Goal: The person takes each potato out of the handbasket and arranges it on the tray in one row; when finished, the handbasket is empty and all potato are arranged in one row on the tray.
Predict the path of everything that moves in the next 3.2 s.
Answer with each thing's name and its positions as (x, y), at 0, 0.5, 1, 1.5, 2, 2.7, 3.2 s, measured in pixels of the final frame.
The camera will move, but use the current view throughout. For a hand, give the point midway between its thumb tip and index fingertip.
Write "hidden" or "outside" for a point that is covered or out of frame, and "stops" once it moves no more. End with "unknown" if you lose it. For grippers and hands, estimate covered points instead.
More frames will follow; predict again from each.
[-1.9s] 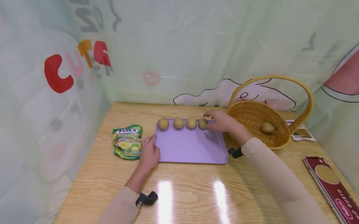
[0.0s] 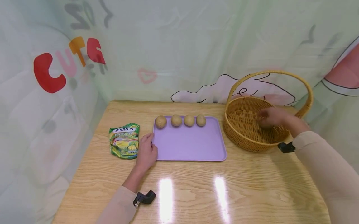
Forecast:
small brown potato: (264, 123) (263, 124) (260, 121) (249, 116) (233, 114) (211, 121) (209, 122)
right hand: (266, 119) (267, 123) (264, 119) (254, 116) (238, 116) (219, 120) (216, 119)

